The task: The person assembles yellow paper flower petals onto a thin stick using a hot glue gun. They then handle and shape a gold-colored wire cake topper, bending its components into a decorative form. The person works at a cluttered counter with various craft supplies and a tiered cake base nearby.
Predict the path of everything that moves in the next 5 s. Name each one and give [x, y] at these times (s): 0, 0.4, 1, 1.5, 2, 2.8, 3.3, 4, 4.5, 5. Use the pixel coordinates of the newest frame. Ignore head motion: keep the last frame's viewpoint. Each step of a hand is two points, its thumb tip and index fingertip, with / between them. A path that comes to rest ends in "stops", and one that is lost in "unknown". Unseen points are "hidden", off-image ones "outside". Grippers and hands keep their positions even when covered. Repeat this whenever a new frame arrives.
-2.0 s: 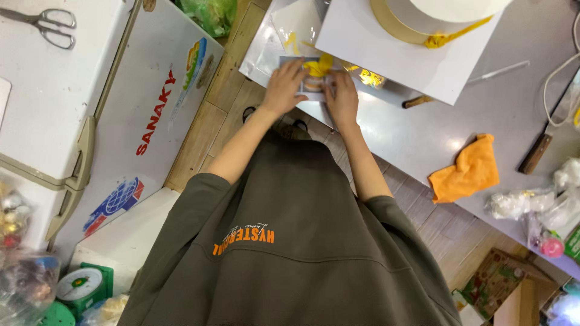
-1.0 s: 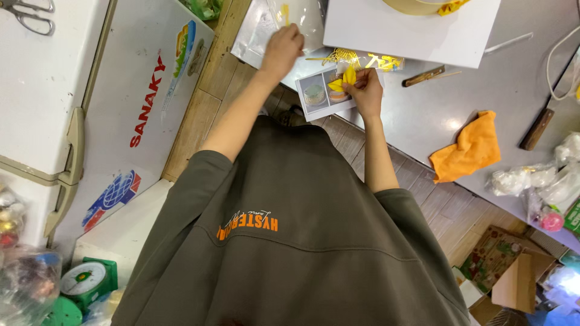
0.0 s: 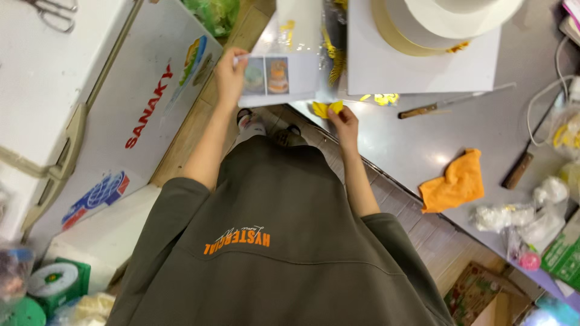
yellow folded paper flower petals: [326, 109] [316, 110] [325, 101] [362, 108] [330, 99] hidden hidden [373, 26] [286, 95] [151, 184]
printed sheets with cake photos: [276, 77] [253, 35] [254, 38] [275, 50] [287, 56] stops
tiered yellow and white cake on square board: [435, 23] [435, 23] [435, 23] outside outside hidden hidden [427, 15] stops
left hand: [246, 60]/[245, 53] [194, 12]/[195, 2] [169, 8]/outside [236, 31]/[231, 27] [320, 105]/[325, 83] unknown
right hand: [331, 109]/[330, 105] [321, 110]/[317, 100] [329, 103]/[322, 91] [363, 112]/[369, 91] [336, 102]/[338, 98] [366, 92]/[368, 85] [358, 89]/[359, 81] [375, 70]/[375, 51] [299, 107]/[295, 102] [171, 186]/[167, 172]

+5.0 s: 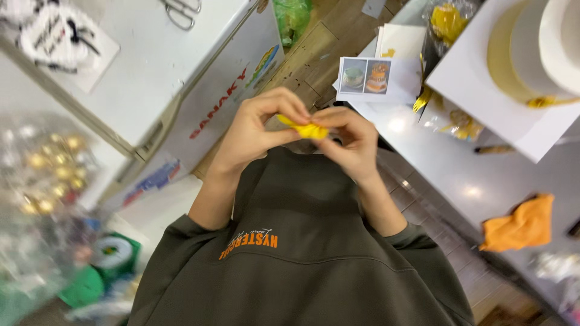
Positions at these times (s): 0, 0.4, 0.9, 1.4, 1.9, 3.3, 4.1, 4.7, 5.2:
yellow folded paper flower petals: [306, 129] [290, 153] [340, 125] [363, 107] [455, 110] [468, 138] [471, 143] [452, 157] [466, 153]
tiered yellow and white cake on square board: [535, 59] [535, 59] [535, 59] [535, 59] [535, 59] [551, 65] [553, 48] stops
left hand: [302, 136]/[300, 124] [280, 146]/[283, 139] [337, 154]/[344, 93] [369, 108]/[373, 103] [460, 110]/[461, 106] [472, 137]/[471, 138] [474, 142]/[472, 140] [452, 160]/[450, 155] [475, 159]/[480, 150]
right hand: [317, 138]/[319, 124] [298, 154]/[302, 144] [338, 136]/[354, 129] [502, 186]/[504, 186] [510, 169]/[523, 176] [534, 132]/[529, 128] [490, 142]/[485, 132] outside/[573, 148] [477, 146]/[457, 151]

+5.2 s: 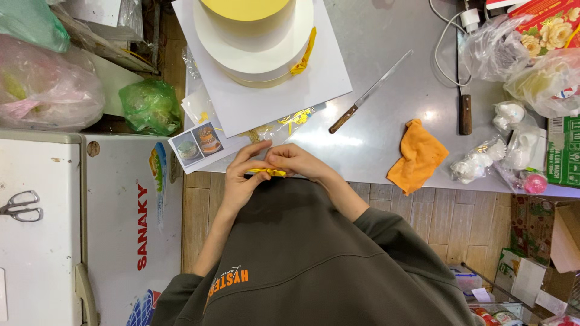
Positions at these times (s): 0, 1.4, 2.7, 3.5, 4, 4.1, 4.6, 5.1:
yellow folded paper flower petals: [267, 172] [262, 124] [297, 135] [343, 119] [328, 110] [331, 110] [330, 110] [332, 118]
thin wooden stick: hidden [273, 140] [300, 121] [331, 115] [320, 108] [322, 110] [327, 116] [328, 125]
left hand: [272, 175]/[271, 164] [259, 136]/[259, 124] [286, 137]/[292, 123] [333, 124]/[340, 115] [322, 113]/[326, 105] [323, 113]/[327, 105] [323, 113]/[328, 105] [326, 121]/[331, 114]
right hand: [270, 159]/[269, 169] [281, 148]/[280, 117] [308, 124]/[309, 103] outside outside outside outside [349, 4]/outside

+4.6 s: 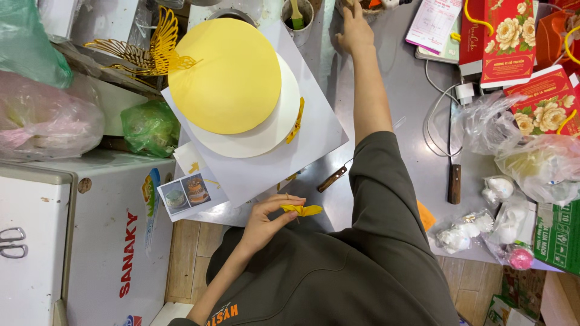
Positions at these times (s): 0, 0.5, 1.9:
yellow folded paper flower petals: [302, 210] [303, 222] [302, 229]
thin wooden stick: [298, 217] [298, 229] [294, 233]
white hot glue gun: [381, 4] [352, 30] [358, 63]
brown stained round pot: [362, 6] [340, 37] [354, 70]
left hand: [295, 214]/[300, 204] [296, 225]/[302, 216] [294, 233]/[300, 222]
right hand: [336, 36]/[345, 6] [339, 77]/[337, 66] [377, 60]/[376, 51]

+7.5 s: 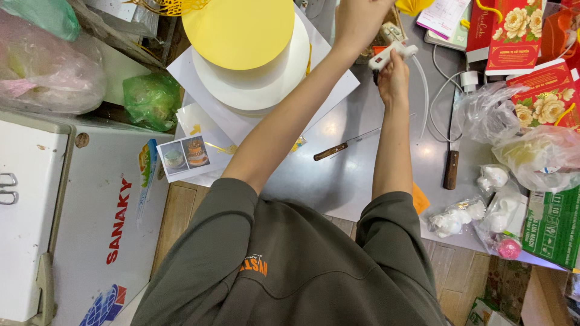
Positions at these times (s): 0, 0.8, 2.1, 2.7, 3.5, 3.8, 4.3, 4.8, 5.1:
yellow folded paper flower petals: [412, 6] [320, 199] [130, 275] [87, 246] [65, 231] [64, 229] [66, 223] [68, 217] [69, 216]
thin wooden stick: hidden [309, 207] [121, 280] [111, 257] [94, 232] [94, 227] [94, 222] [96, 220] [99, 219]
white hot glue gun: [391, 56] [222, 162] stops
left hand: outside/[383, 1] [310, 194]/[313, 190] [87, 299]/[95, 286] [48, 272]/[57, 262] [48, 249]/[60, 255] [44, 251]/[56, 257] [44, 245]/[57, 252] [45, 236]/[61, 237] [43, 237]/[62, 236]
right hand: [399, 47]/[390, 41] [381, 170]/[371, 160] [135, 251]/[133, 249] [120, 237]/[120, 231] [102, 236]/[103, 231] [98, 232]/[103, 230] [99, 228]/[105, 224] [105, 228]/[112, 224] [106, 227]/[113, 225]

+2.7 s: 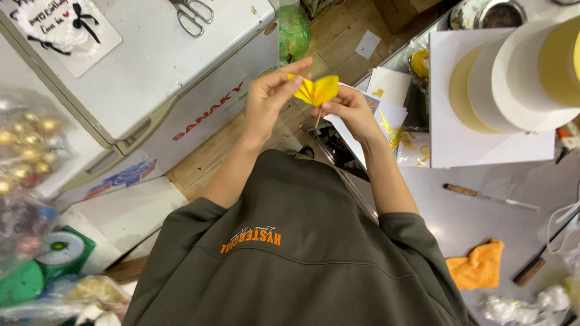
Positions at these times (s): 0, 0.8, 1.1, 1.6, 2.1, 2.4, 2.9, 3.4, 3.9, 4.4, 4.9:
yellow folded paper flower petals: [315, 90] [352, 68] [356, 66] [359, 64] [358, 60] [360, 60] [369, 73] [395, 62] [404, 57] [408, 53] [398, 54]
thin wooden stick: [319, 115] [357, 89] [360, 86] [360, 82] [359, 81] [362, 83] [363, 104] [371, 93] [379, 86] [380, 82] [372, 84]
left hand: [297, 80]/[306, 80] [335, 68]/[327, 80] [339, 67]/[329, 79] [342, 63]/[332, 76] [340, 56]/[333, 67] [342, 56]/[337, 68] [355, 64]/[346, 72] [369, 115]/[370, 103] [363, 117]/[364, 110] [351, 110]/[350, 114] [354, 111]/[360, 99]
right hand: [324, 106]/[322, 101] [359, 97]/[360, 95] [360, 92]/[359, 94] [359, 90]/[361, 91] [359, 94]/[360, 96] [360, 94]/[361, 97] [393, 80]/[390, 76] [416, 68]/[414, 74] [424, 65]/[417, 73] [427, 61]/[420, 69] [419, 62]/[411, 69]

